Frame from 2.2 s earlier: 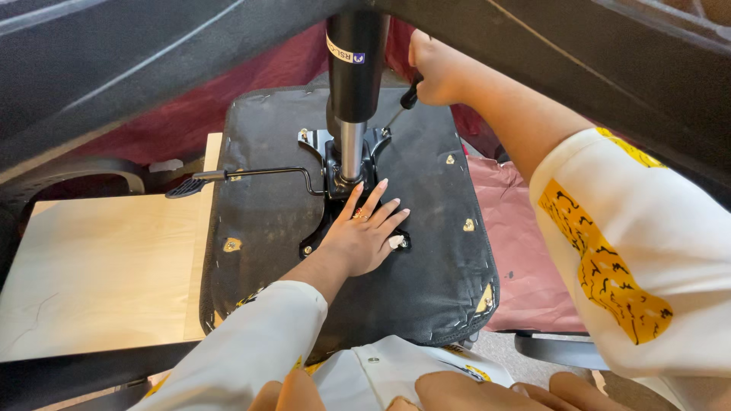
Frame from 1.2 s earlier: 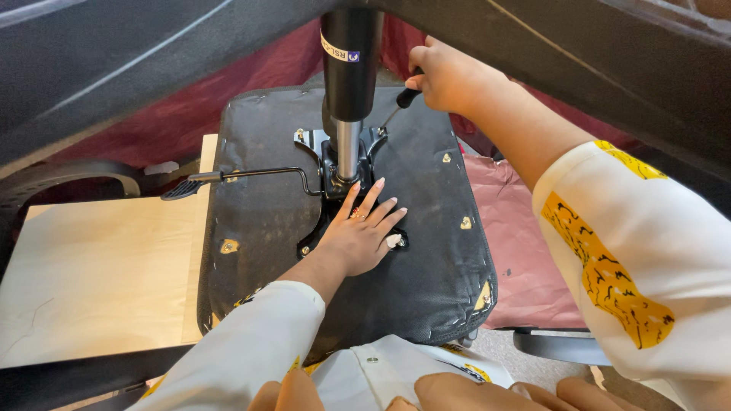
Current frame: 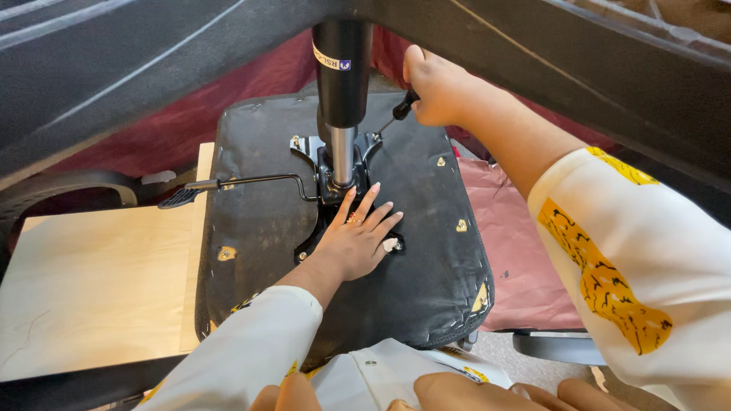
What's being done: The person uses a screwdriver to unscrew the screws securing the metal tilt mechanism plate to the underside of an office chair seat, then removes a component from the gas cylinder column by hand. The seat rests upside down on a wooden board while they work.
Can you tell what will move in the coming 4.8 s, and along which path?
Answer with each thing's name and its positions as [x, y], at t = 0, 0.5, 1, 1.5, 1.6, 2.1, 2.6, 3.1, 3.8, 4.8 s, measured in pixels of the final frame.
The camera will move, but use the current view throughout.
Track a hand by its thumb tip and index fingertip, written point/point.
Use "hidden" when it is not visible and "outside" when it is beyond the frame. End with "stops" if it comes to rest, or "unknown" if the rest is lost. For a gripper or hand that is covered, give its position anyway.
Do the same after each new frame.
right hand: [413, 109]/[411, 77] [380, 88]/[403, 93] [388, 88]/[406, 84] [408, 96]/[414, 88] [403, 87]/[421, 91] [407, 112]/[405, 98] [392, 97]/[401, 94] [415, 119]/[414, 100] [388, 107]/[382, 84] [382, 79]/[408, 76]

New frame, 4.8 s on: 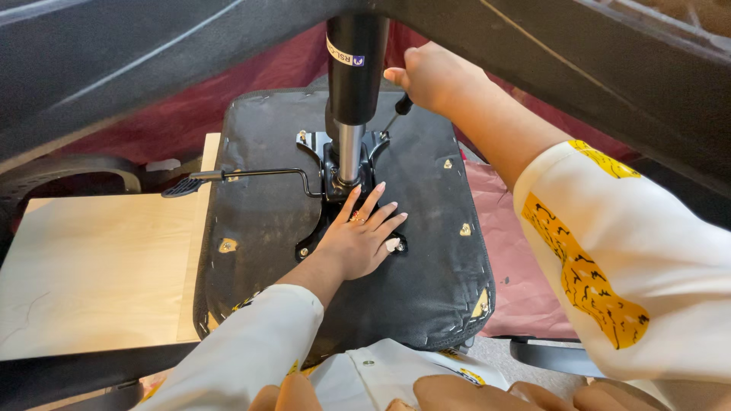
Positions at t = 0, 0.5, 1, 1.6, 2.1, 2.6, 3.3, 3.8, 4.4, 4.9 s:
right hand: [391, 77]/[418, 76] [389, 79]/[411, 69] [424, 96]/[411, 83] [421, 105]/[414, 83] [401, 100]/[413, 66] [405, 95]/[413, 88] [414, 119]/[421, 97] [407, 96]/[422, 99] [431, 109]/[411, 102] [418, 102]/[428, 106]

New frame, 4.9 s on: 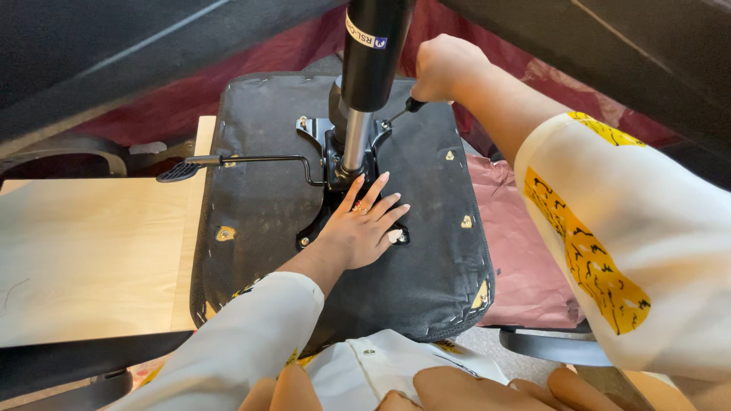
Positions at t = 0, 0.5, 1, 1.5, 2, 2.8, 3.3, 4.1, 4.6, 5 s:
black-handled screwdriver: [413, 104] [410, 105] [414, 105] [416, 101] [396, 100] [417, 106] [408, 105] [413, 104] [411, 102] [410, 97]
right hand: [424, 90]/[434, 94] [417, 96]/[432, 99] [443, 111]/[426, 106] [439, 104]/[427, 95] [387, 88]/[377, 78] [423, 103]/[430, 96] [419, 111]/[412, 106] [426, 109]/[422, 91] [415, 100]/[421, 89] [412, 79]/[425, 84]

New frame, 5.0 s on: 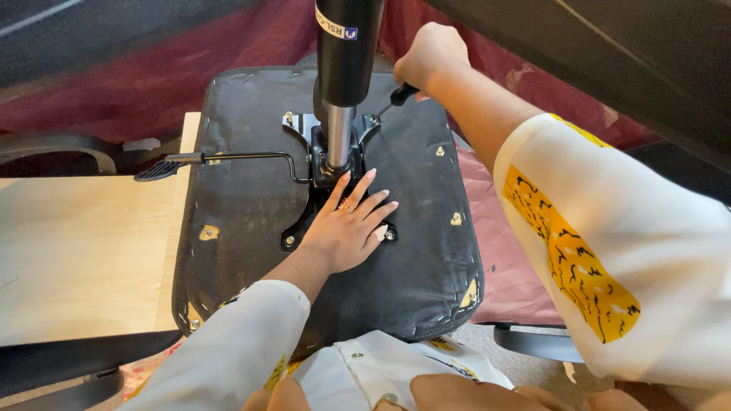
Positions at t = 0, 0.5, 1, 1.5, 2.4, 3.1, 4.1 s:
right hand: [403, 77]/[416, 82] [414, 99]/[401, 81] [396, 73]/[402, 74] [407, 96]/[417, 89] [407, 101]/[425, 99] [388, 83]/[398, 84] [408, 96]/[413, 73]

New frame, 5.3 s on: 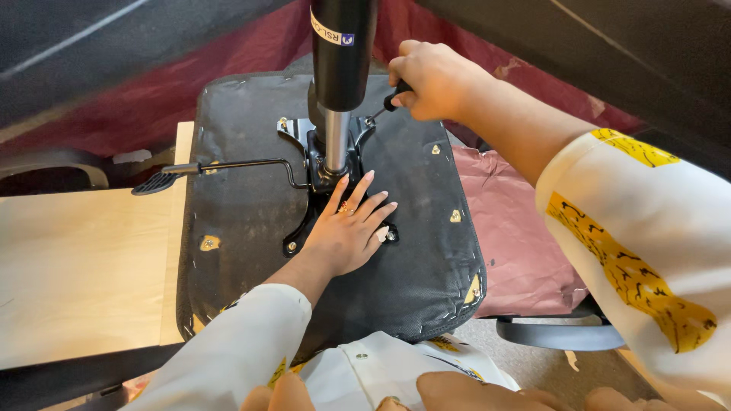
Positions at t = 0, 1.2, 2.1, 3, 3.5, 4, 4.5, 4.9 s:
black-handled screwdriver: [393, 102] [377, 93] [385, 89] [397, 92] [396, 94] [387, 97] [396, 91] [390, 85]
right hand: [399, 104]/[398, 83] [379, 91]/[379, 68] [397, 83]/[394, 50] [408, 65]/[407, 79] [411, 100]/[406, 84] [385, 60]/[394, 69] [413, 92]/[405, 77] [409, 84]/[393, 82]

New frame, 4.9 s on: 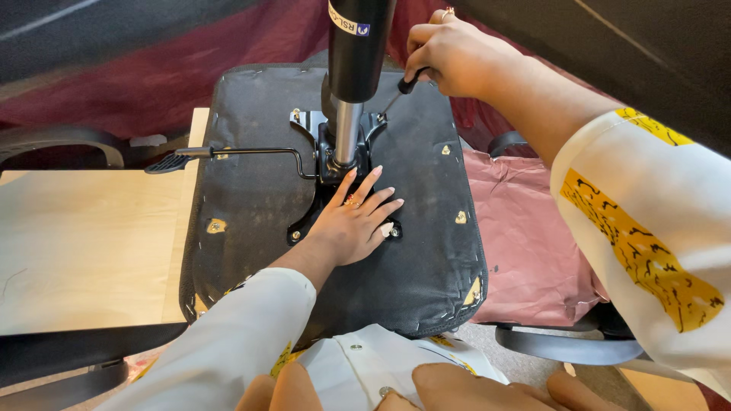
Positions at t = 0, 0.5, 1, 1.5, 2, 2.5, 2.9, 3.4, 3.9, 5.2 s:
black-handled screwdriver: [407, 85] [399, 79] [405, 89] [436, 85] [435, 126] [419, 107] [412, 106] [409, 106] [414, 115] [447, 125]
right hand: [426, 84]/[410, 81] [408, 71]/[402, 66] [416, 57]/[424, 73] [428, 71]/[443, 75] [409, 133]/[417, 130] [428, 119]/[432, 123] [426, 126]/[430, 126] [432, 116]/[433, 113] [434, 129]/[438, 122] [409, 131]/[414, 125]

